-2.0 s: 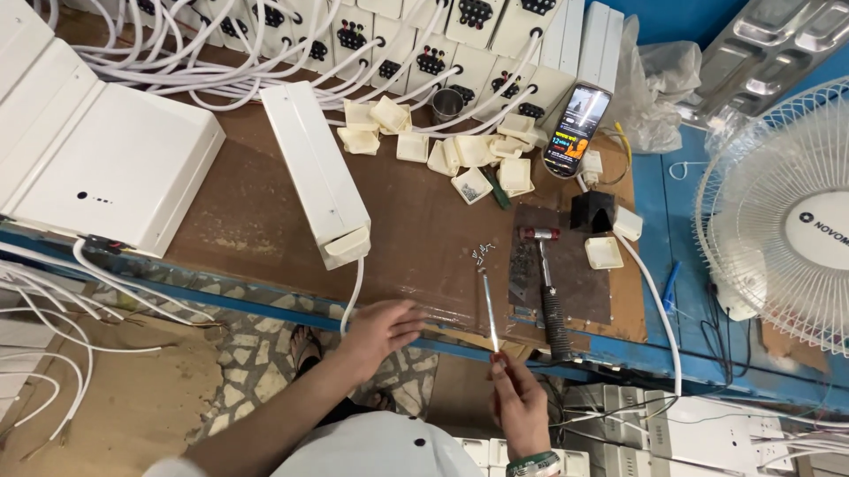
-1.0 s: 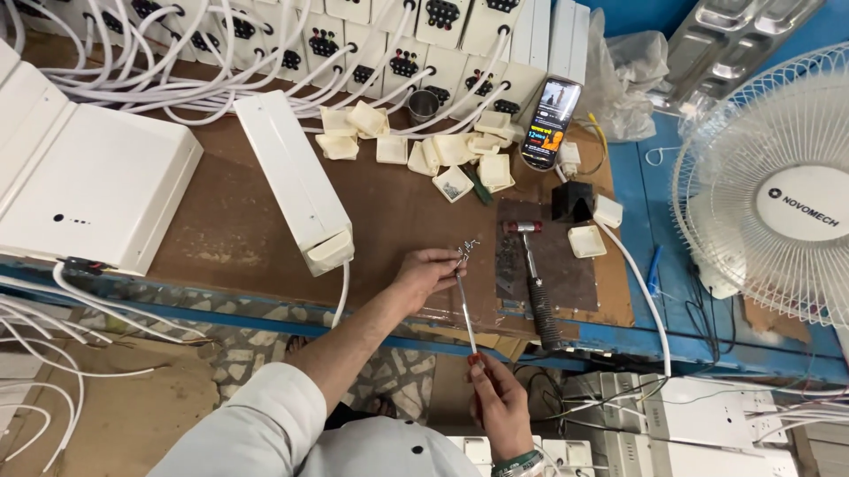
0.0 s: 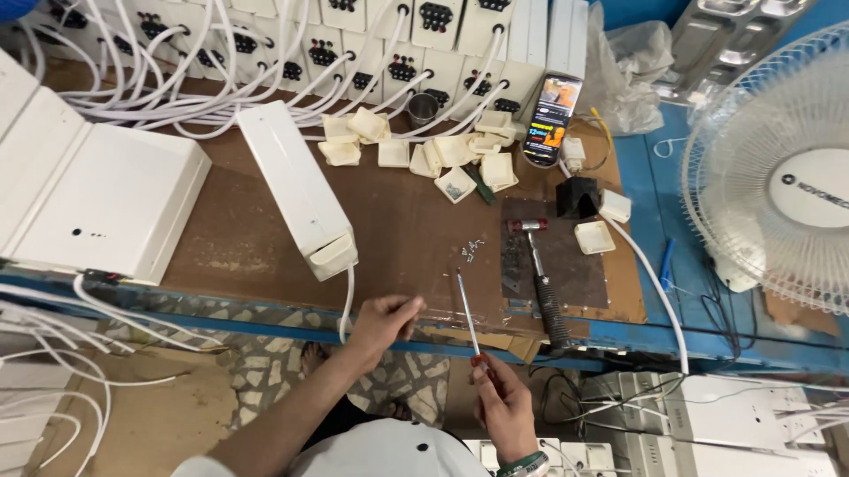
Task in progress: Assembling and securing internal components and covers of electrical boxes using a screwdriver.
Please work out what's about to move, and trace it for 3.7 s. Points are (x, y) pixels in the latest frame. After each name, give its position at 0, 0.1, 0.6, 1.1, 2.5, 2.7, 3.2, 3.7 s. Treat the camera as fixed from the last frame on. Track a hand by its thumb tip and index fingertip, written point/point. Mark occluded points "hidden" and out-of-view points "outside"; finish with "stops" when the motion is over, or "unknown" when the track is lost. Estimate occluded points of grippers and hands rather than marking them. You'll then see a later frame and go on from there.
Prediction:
red-handled screwdriver: (476, 351) (472, 354) (435, 378) (404, 390) (377, 367) (375, 364) (366, 361) (363, 359)
small metal screw: (458, 270) (449, 274) (409, 328) (356, 311) (330, 289) (329, 287) hidden hidden
left hand: (420, 306)/(421, 313) (409, 317)/(411, 327) (363, 316)/(372, 318) (348, 305)/(356, 311) (319, 273)/(334, 278) (320, 273)/(333, 280) (312, 270)/(324, 287) (303, 273)/(325, 286)
right hand: (480, 370)/(477, 358) (475, 372)/(472, 359) (437, 395)/(441, 375) (407, 416)/(415, 395) (385, 385)/(389, 374) (381, 382)/(385, 371) (367, 379)/(379, 355) (362, 374)/(372, 357)

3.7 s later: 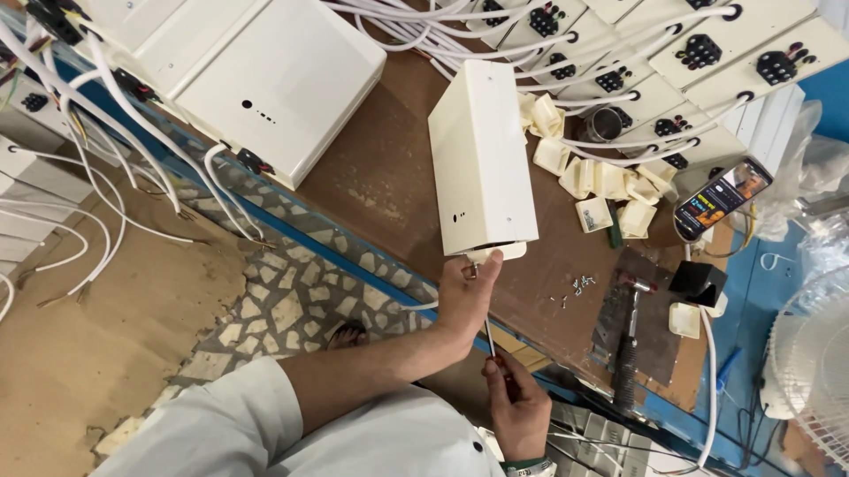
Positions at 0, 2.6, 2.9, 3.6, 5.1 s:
red-handled screwdriver: (492, 352) (506, 360) (505, 360) (510, 358) (521, 336)
left hand: (498, 256)/(495, 271) (502, 279)/(505, 291) (505, 279)/(507, 291) (502, 271)/(507, 279) (509, 257)/(513, 261)
right hand: (492, 368)/(498, 353) (522, 380)/(510, 388) (520, 378)/(495, 400) (526, 376)/(496, 387) (537, 350)/(510, 360)

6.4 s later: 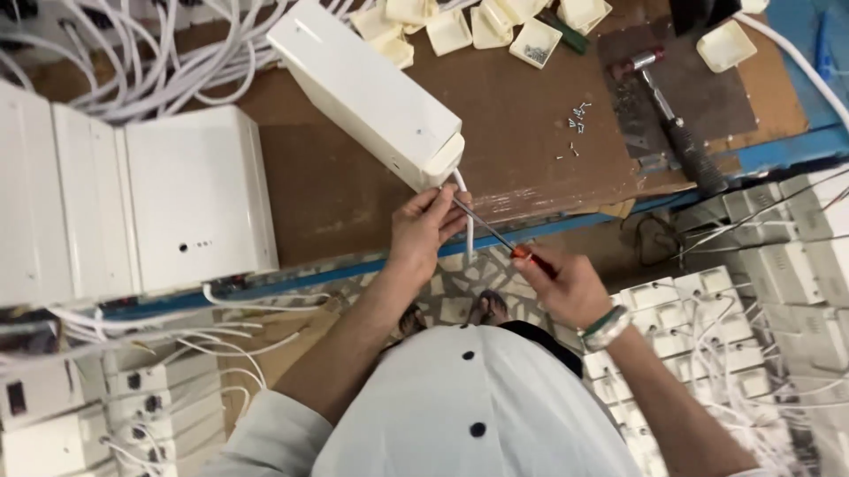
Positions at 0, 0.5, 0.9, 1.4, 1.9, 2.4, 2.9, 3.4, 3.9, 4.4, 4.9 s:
red-handled screwdriver: (508, 245) (509, 239) (508, 244) (508, 226) (544, 210) (533, 189) (537, 192) (530, 192) (541, 186) (551, 194) (543, 183)
left hand: (450, 192)/(460, 189) (446, 192)/(456, 190) (454, 203)/(461, 209) (439, 87)/(441, 90) (440, 86)/(445, 78) (431, 89)/(431, 83) (443, 76)/(433, 82) (437, 74)/(428, 82) (437, 81)/(431, 86) (443, 85)/(441, 90) (435, 85)/(436, 92)
right hand: (522, 266)/(520, 255) (529, 250)/(520, 267) (520, 260)/(522, 266) (531, 242)/(532, 236) (560, 236)/(564, 231) (546, 214)/(558, 194) (559, 198)/(549, 203) (549, 198)/(540, 210) (565, 186)/(554, 206) (568, 193)/(548, 200) (559, 203)/(554, 189)

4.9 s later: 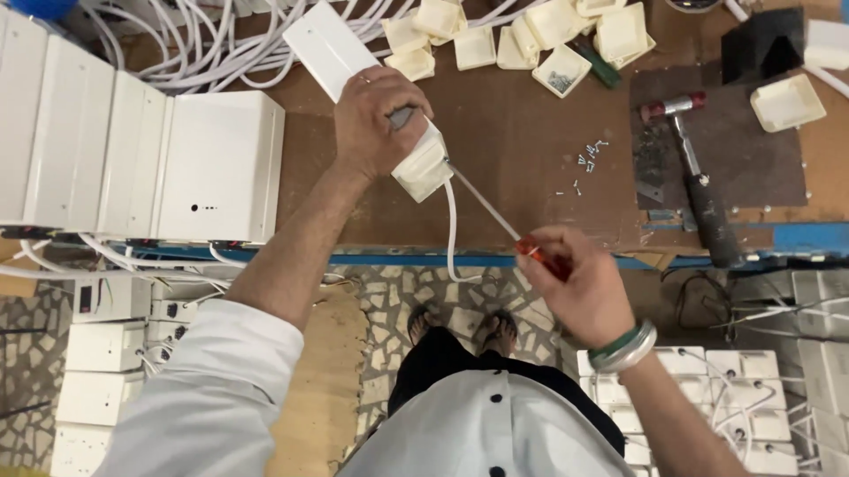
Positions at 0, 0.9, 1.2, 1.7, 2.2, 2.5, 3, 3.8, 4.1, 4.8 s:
red-handled screwdriver: (513, 235) (498, 238) (493, 237) (494, 243) (502, 234) (502, 231) (498, 232) (494, 232) (500, 235) (505, 258)
right hand: (523, 261)/(527, 242) (518, 253)/(510, 253) (513, 256)/(515, 252) (510, 266)/(514, 253) (517, 256)/(515, 254) (512, 264)/(522, 249) (514, 263)/(520, 243) (498, 258)/(517, 243) (516, 246)/(513, 247) (514, 282)/(517, 268)

